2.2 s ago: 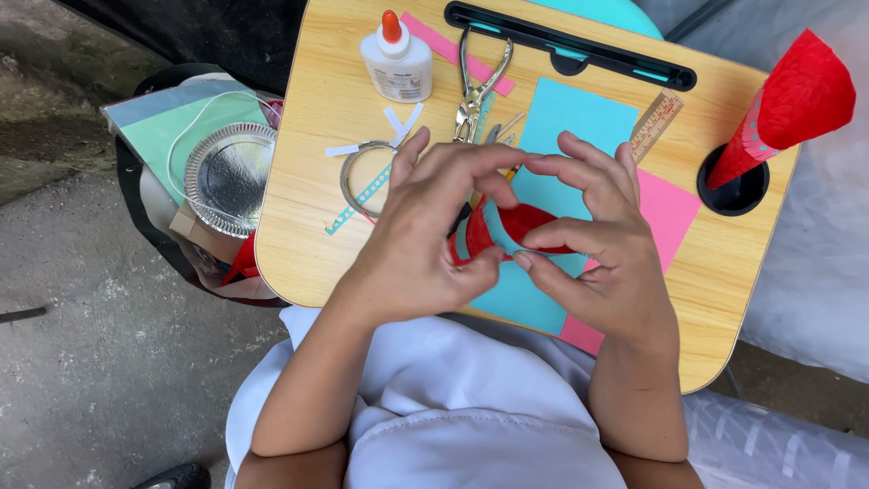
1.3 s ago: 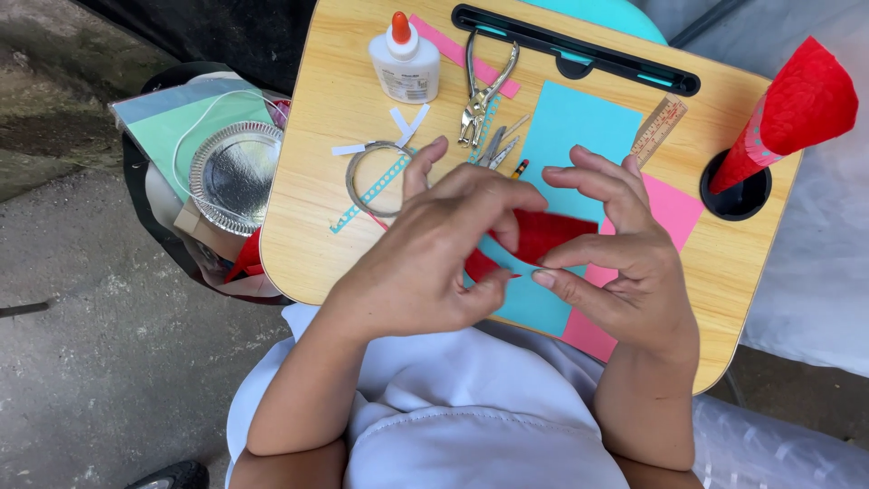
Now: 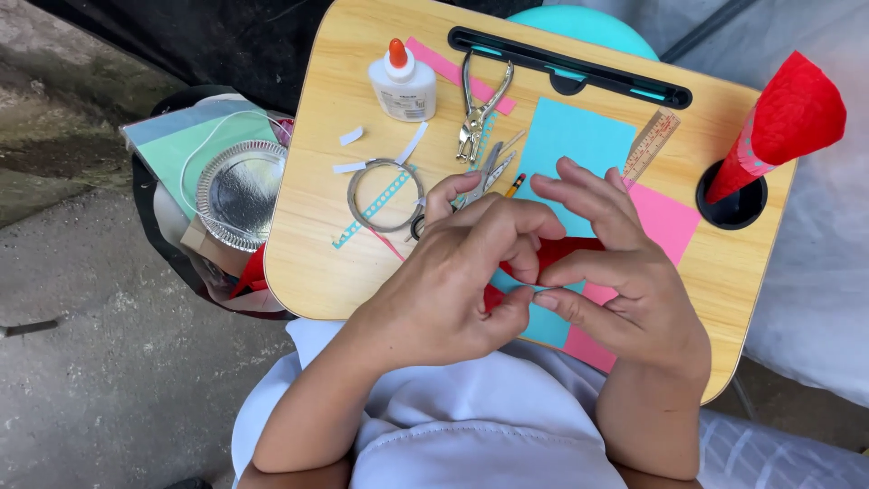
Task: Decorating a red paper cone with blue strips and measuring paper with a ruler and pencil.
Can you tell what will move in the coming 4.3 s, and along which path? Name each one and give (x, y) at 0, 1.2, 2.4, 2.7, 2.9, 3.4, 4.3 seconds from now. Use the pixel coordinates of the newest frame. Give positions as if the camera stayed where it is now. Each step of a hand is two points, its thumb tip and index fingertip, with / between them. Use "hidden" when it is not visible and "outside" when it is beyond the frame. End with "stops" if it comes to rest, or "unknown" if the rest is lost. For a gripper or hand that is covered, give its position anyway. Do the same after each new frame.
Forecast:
red paper cone with blue strips: (543, 261) (507, 230) (540, 206) (543, 202) (536, 202) (533, 225) (525, 213)
left hand: (518, 289)/(539, 253) (487, 213)/(480, 179) (480, 197)/(486, 190) (528, 228)/(512, 210) (525, 235)/(515, 230) (530, 258)/(514, 250) (511, 249)/(507, 241)
right hand: (540, 298)/(536, 295) (487, 296)/(494, 203) (511, 255)/(569, 168) (512, 250)/(582, 171) (509, 280)/(584, 167) (547, 239)/(549, 240) (523, 235)/(532, 240)

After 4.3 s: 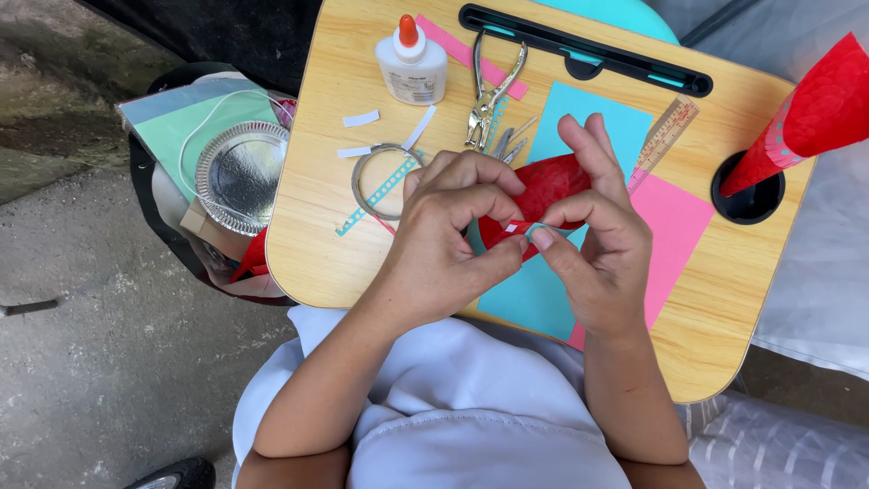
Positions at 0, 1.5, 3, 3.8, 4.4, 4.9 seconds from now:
red paper cone with blue strips: (536, 204) (568, 200) (667, 174) (678, 179) stops
yellow pencil: (522, 173) (522, 173) (522, 173) (535, 173) (435, 134) (387, 202)
left hand: (522, 242)/(518, 233) (498, 215)/(485, 178) (483, 226)/(474, 212) (492, 217)/(484, 217) (420, 182)/(422, 197) (410, 211)/(408, 194)
right hand: (536, 228)/(545, 232) (534, 204)/(660, 163) (611, 196)/(690, 151) (537, 242)/(553, 193) (523, 269)/(536, 196) (510, 246)/(530, 181)

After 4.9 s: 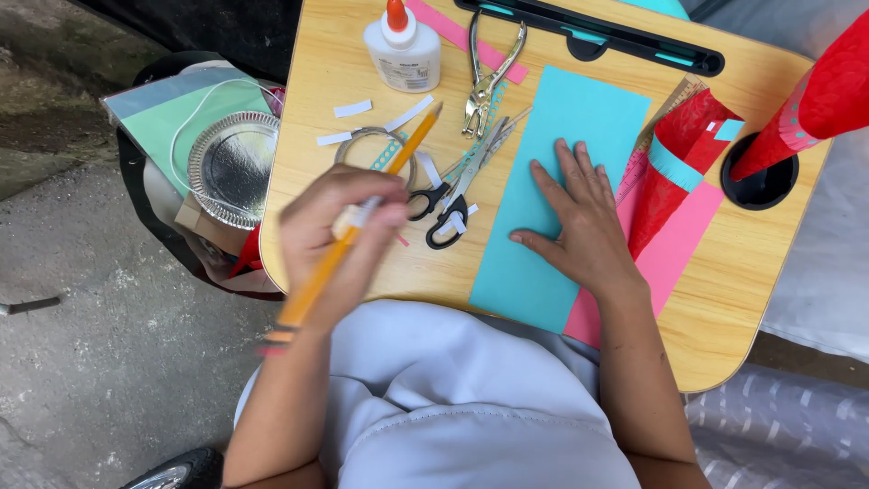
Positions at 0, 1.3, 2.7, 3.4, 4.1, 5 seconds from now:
yellow pencil: (353, 228) (559, 224) (554, 231) (530, 210) (533, 219) (521, 214)
clear plastic ruler: (635, 170) (635, 170) hidden (526, 308) (598, 240) (696, 218)
blue paper sheet: (559, 198) (559, 182) (580, 181) (558, 163) (550, 169) (578, 184)
left hand: (405, 205)/(402, 188) (571, 248)/(587, 201) (572, 260)/(591, 217) (555, 221)/(558, 181) (547, 221)/(557, 196) (532, 203)/(543, 196)
right hand: (512, 235)/(532, 167) (654, 231)/(662, 196) (611, 177)/(591, 168) (566, 182)/(586, 147) (595, 194)/(626, 150) (715, 205)/(763, 147)

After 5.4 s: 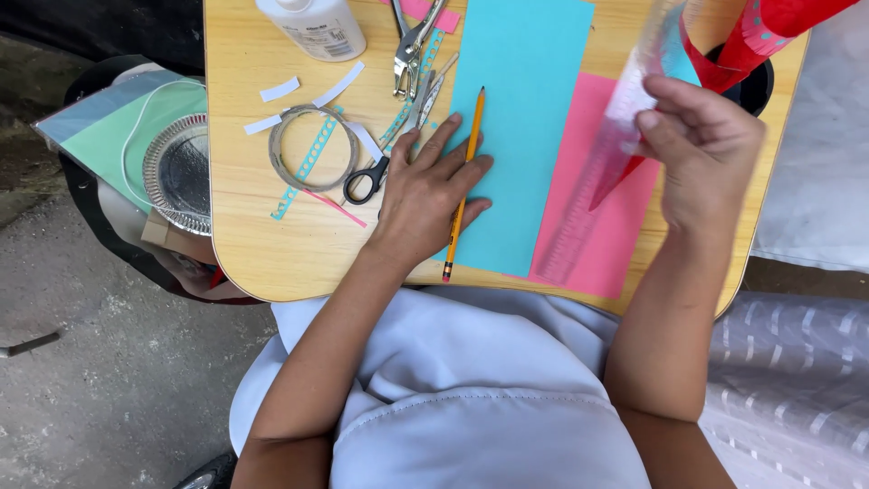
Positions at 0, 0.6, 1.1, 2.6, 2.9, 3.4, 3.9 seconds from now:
yellow pencil: (464, 183) (460, 180) (521, 204) (378, 193) (489, 183) (477, 183) (498, 165)
clear plastic ruler: (611, 143) (596, 151) (679, 143) (654, 153) (572, 138) (555, 127) (559, 129)
left hand: (489, 194)/(485, 164) (485, 187)/(484, 159) (570, 244)/(526, 205) (421, 186)/(400, 159) (505, 194)/(511, 163) (500, 196)/(500, 167) (524, 172)/(522, 153)
right hand: (642, 114)/(657, 82) (622, 126)/(619, 98) (704, 135)/(713, 102) (679, 132)/(701, 98) (592, 127)/(608, 96) (560, 153)/(577, 114) (523, 197)/(571, 112)

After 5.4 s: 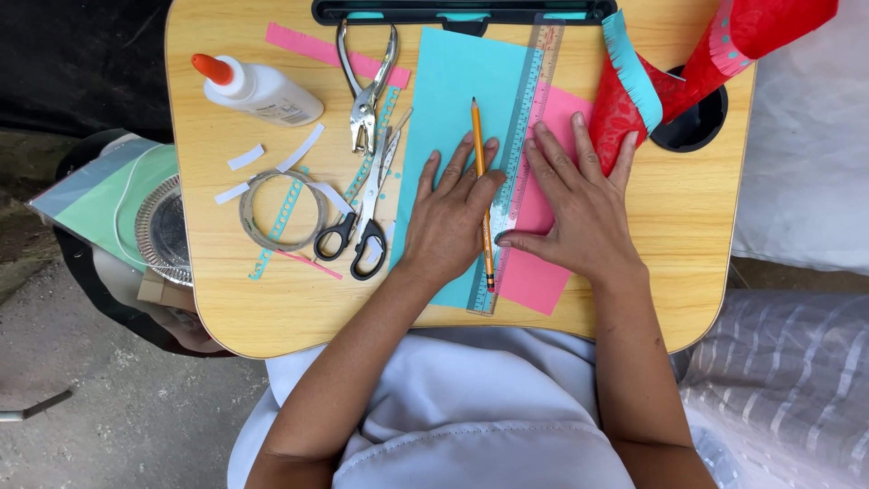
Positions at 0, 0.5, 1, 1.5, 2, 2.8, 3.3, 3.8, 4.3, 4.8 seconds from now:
yellow pencil: (482, 193) (466, 197) stops
clear plastic ruler: (516, 163) (513, 170) (509, 178) stops
left hand: (487, 199)/(505, 179) (467, 204)/(488, 187) (465, 203)/(485, 190) (465, 201)/(485, 188) (465, 202)/(485, 190) (487, 218)/(485, 192) stops

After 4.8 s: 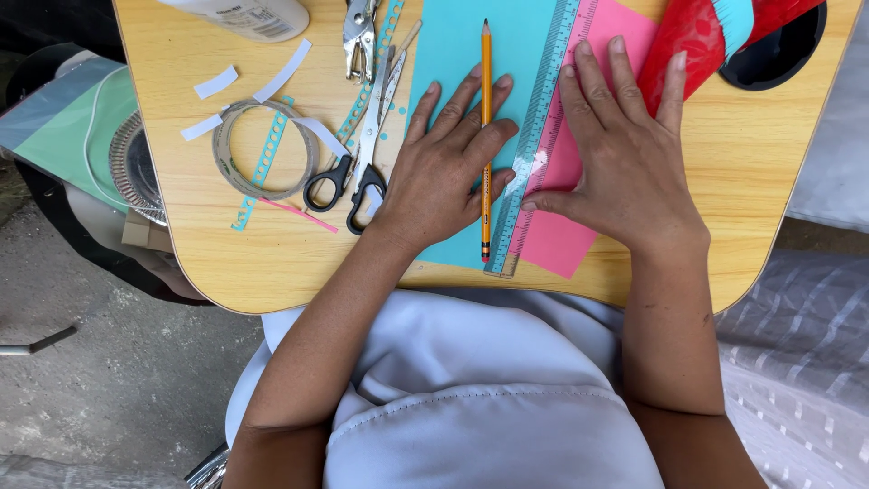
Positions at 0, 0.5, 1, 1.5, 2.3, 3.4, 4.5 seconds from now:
yellow pencil: (486, 140) (487, 141) (486, 142) (488, 140) (518, 47) (544, 41) (494, 211)
clear plastic ruler: (542, 118) (543, 117) (543, 117) (544, 116) (551, 95) (548, 104) (546, 106)
left hand: (510, 169)/(509, 136) (510, 169)/(508, 136) (510, 170)/(510, 136) (511, 169)/(512, 134) (546, 27)/outside (572, 19)/outside (507, 190)/(521, 175)
right hand: (519, 213)/(565, 68) (525, 213)/(568, 59) (525, 205)/(570, 41) (525, 202)/(567, 40) (523, 206)/(567, 45) (532, 197)/(563, 60) (523, 206)/(566, 43)

